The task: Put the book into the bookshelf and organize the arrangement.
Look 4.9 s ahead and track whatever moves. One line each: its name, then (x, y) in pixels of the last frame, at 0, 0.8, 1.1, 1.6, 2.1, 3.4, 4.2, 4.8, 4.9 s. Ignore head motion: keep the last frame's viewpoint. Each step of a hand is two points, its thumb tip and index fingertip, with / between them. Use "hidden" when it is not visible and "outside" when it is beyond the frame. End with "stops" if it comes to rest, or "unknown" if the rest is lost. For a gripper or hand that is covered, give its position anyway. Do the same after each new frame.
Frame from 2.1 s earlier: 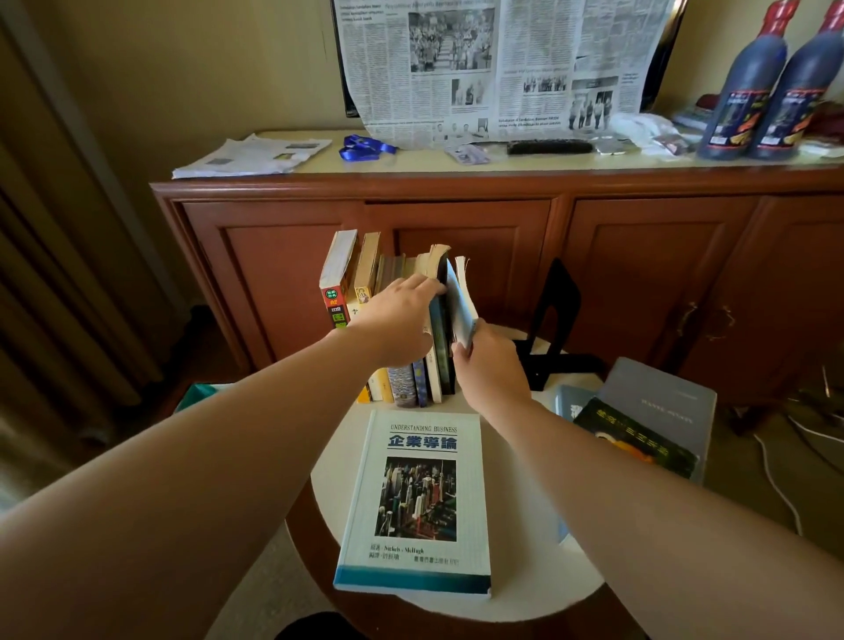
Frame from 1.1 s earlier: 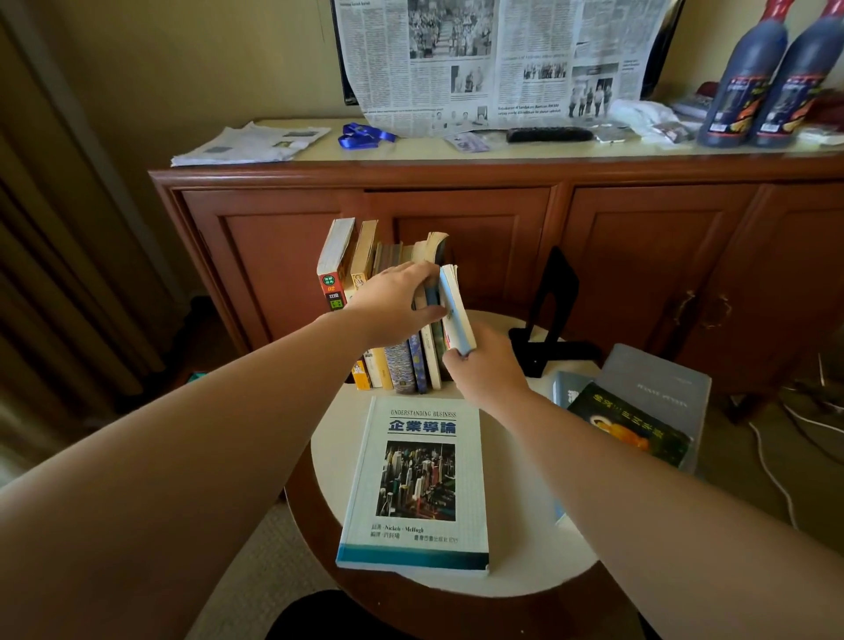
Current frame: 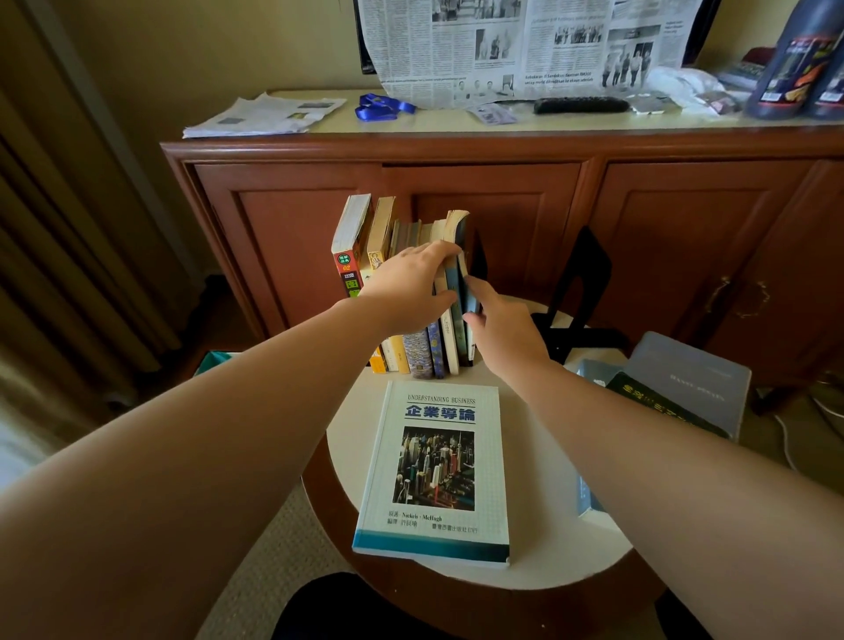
small dark book with Buddha cover: (666, 409) (666, 409) (583, 350) (656, 429) (588, 376) (503, 265) (498, 284) (475, 315) (473, 316)
left hand: (451, 289)/(455, 244) (457, 309)/(463, 241) (478, 360)/(476, 285) (539, 417)/(529, 430) (521, 349)/(527, 347) (433, 304)/(470, 255) (439, 300)/(467, 252) stops
right hand: (470, 310)/(466, 273) (481, 337)/(476, 278) (547, 362)/(566, 326) (576, 434)/(608, 374) (544, 366)/(548, 356) (492, 293)/(500, 300) (488, 310)/(497, 279) (477, 316)/(473, 284) (477, 320)/(471, 290)

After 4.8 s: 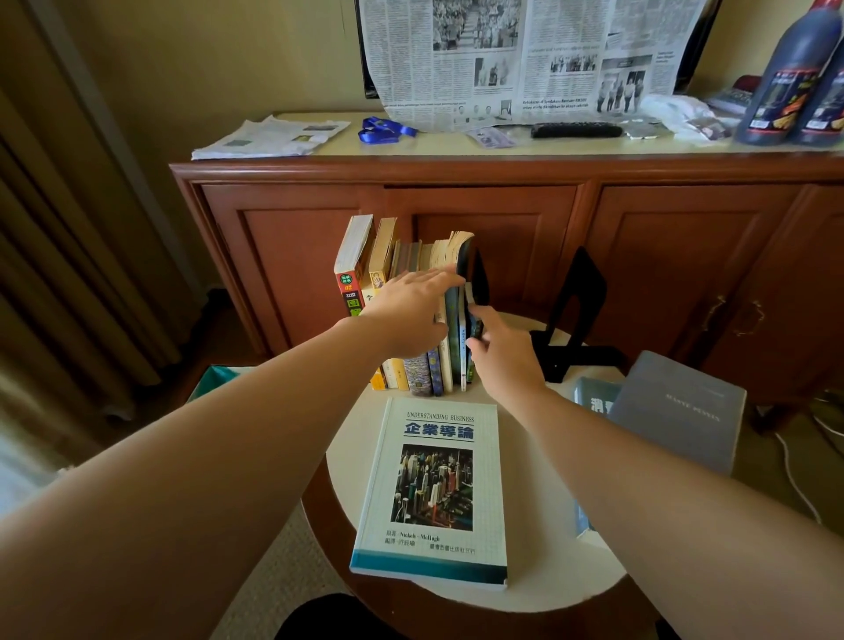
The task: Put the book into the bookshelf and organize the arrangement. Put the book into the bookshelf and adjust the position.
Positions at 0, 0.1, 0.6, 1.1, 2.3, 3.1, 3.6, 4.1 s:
small dark book with Buddha cover: (472, 337) (471, 338) (473, 343) (470, 339) (489, 349) stops
white and teal business textbook: (434, 487) (434, 487) (434, 487) (434, 487) (434, 487) (439, 491) (490, 496) (524, 415)
left hand: (441, 320)/(463, 272) (441, 321)/(464, 272) (442, 316)/(464, 262) (418, 320)/(456, 255) (425, 312)/(447, 263) (436, 439)/(380, 404) (454, 405)/(440, 397) (518, 375)/(503, 344)
right hand: (476, 334)/(472, 303) (475, 338)/(470, 308) (474, 348)/(472, 318) (459, 316)/(465, 277) (461, 296)/(451, 301) (430, 462)/(477, 423) (441, 477)/(486, 394) (492, 438)/(526, 352)

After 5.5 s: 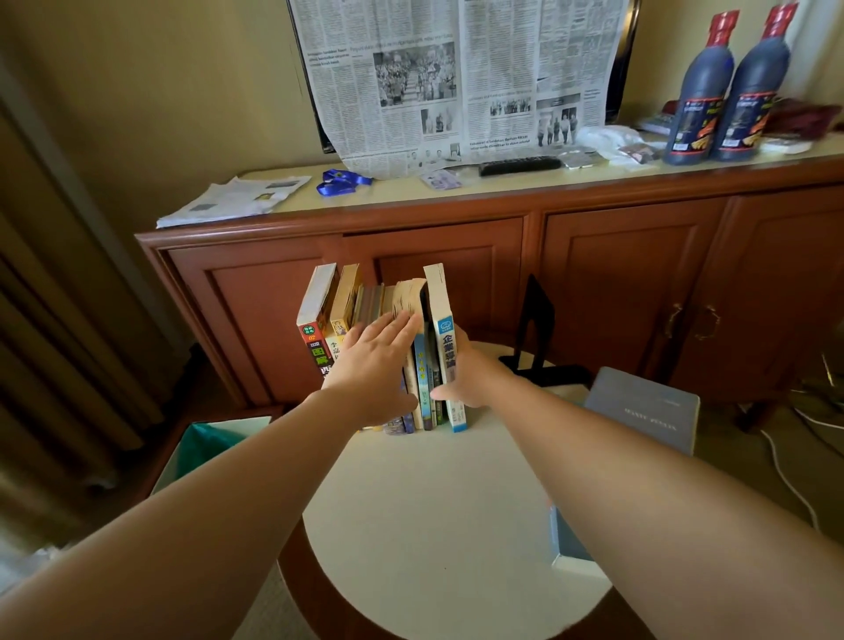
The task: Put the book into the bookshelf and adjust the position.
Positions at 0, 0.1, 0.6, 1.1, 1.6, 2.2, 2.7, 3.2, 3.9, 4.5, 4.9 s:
thick blue-gray dictionary: (642, 413) (642, 413) (642, 413) (628, 439) (598, 471) (494, 422) (514, 396) (479, 344) (471, 356) (477, 362) (477, 362)
gray-blue textbook with orange band: (578, 530) (578, 530) (578, 530) (578, 530) (578, 530) (578, 530) (578, 530) (578, 530) (578, 530) (578, 530) (639, 498)
left hand: (418, 388)/(418, 305) (417, 391)/(417, 306) (422, 384)/(420, 306) (530, 441)/(515, 405) (567, 446)/(546, 439) (506, 415)/(481, 399) (528, 410)/(503, 379) (432, 356)/(448, 295) (447, 374)/(447, 297) (495, 425)/(458, 373) (596, 473)/(551, 445)
right hand: (428, 393)/(442, 323) (437, 403)/(449, 339) (453, 379)/(456, 318) (617, 426)/(664, 399) (604, 495)/(629, 441) (491, 472)/(517, 400) (499, 440)/(515, 410) (472, 390)/(484, 368) (466, 406)/(481, 360) (550, 431)/(567, 391) (625, 496)/(679, 463)

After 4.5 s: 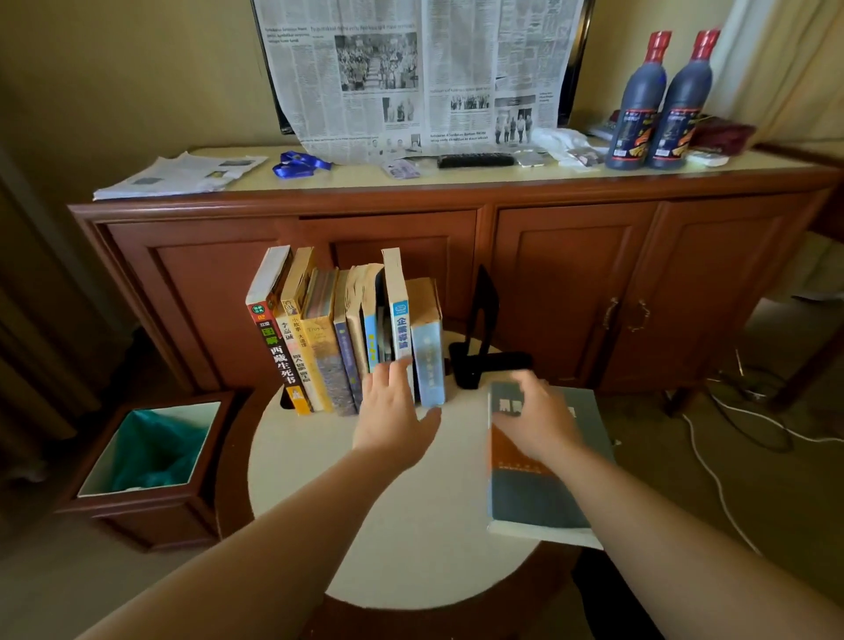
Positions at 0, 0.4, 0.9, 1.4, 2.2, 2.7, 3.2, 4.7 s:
gray-blue textbook with orange band: (545, 462) (546, 458) (548, 455) (472, 392) (467, 400) (486, 365) (466, 325) (442, 319)
left hand: (440, 403)/(407, 355) (529, 446)/(493, 423) (539, 422)/(503, 431) (476, 374)/(453, 343) (448, 399)/(460, 365) (422, 364)/(429, 302) (423, 368)/(424, 310) (425, 381)/(420, 312)
right hand: (491, 410)/(509, 373) (555, 467)/(603, 438) (552, 491)/(617, 431) (474, 428)/(520, 350) (461, 446)/(474, 418) (482, 418)/(493, 397) (456, 368)/(479, 343) (420, 344)/(456, 313)

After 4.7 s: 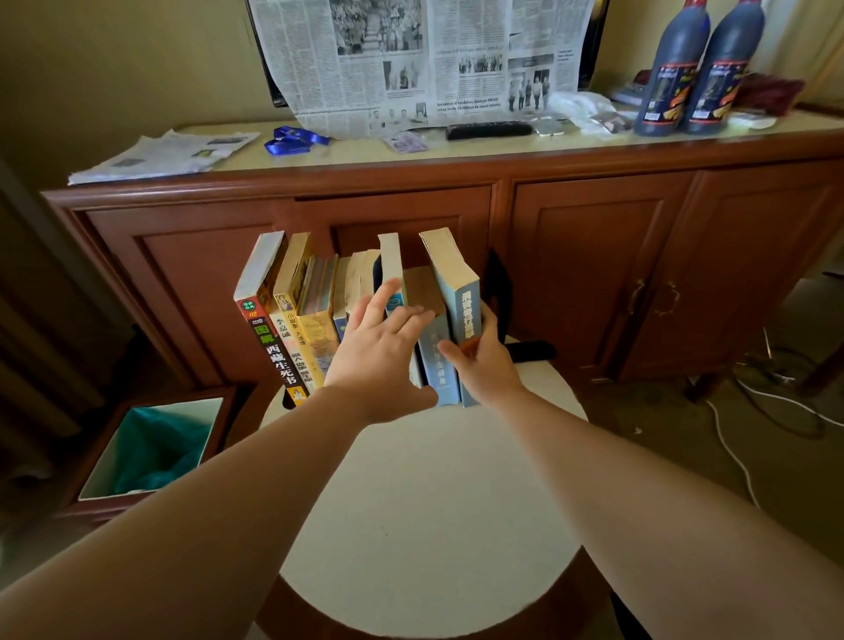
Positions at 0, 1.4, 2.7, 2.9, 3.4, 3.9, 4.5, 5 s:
left hand: (440, 382)/(433, 304) (442, 376)/(428, 313) (392, 437)/(370, 367) (357, 446)/(318, 388) (368, 391)/(285, 404) (368, 362)/(299, 402) (361, 352)/(299, 399) (360, 343)/(301, 394)
right hand: (433, 339)/(471, 302) (475, 354)/(455, 363) (407, 446)/(476, 404) (413, 442)/(473, 405) stops

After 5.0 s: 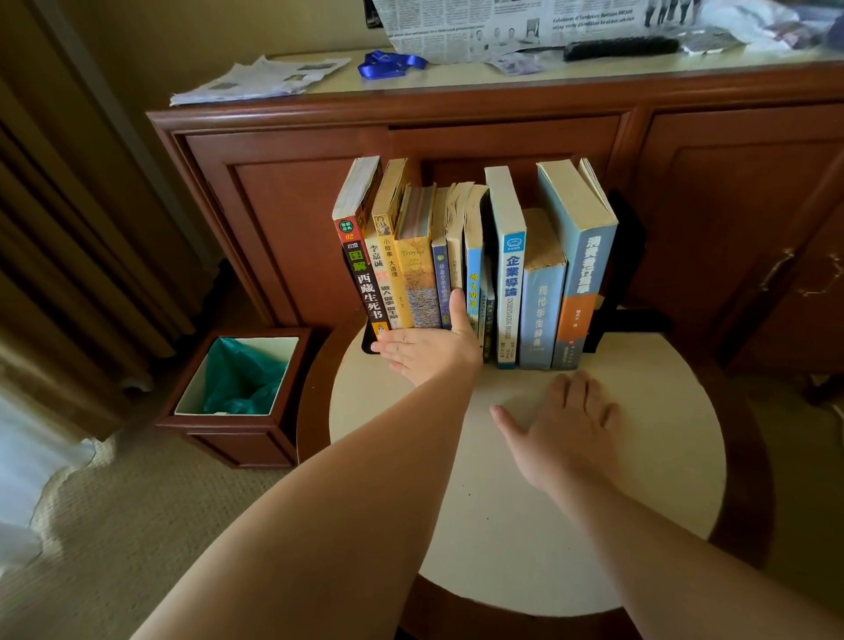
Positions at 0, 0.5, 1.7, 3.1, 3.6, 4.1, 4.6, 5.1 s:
small dark book with Buddha cover: (488, 314) (488, 314) (488, 314) (488, 305) (490, 296) stops
left hand: (453, 290)/(382, 339) (447, 313)/(381, 341) (464, 414)/(497, 348) (450, 402)/(484, 342) (473, 408)/(511, 353) (503, 396)/(529, 329) (505, 387)/(529, 321) (501, 387)/(524, 323)

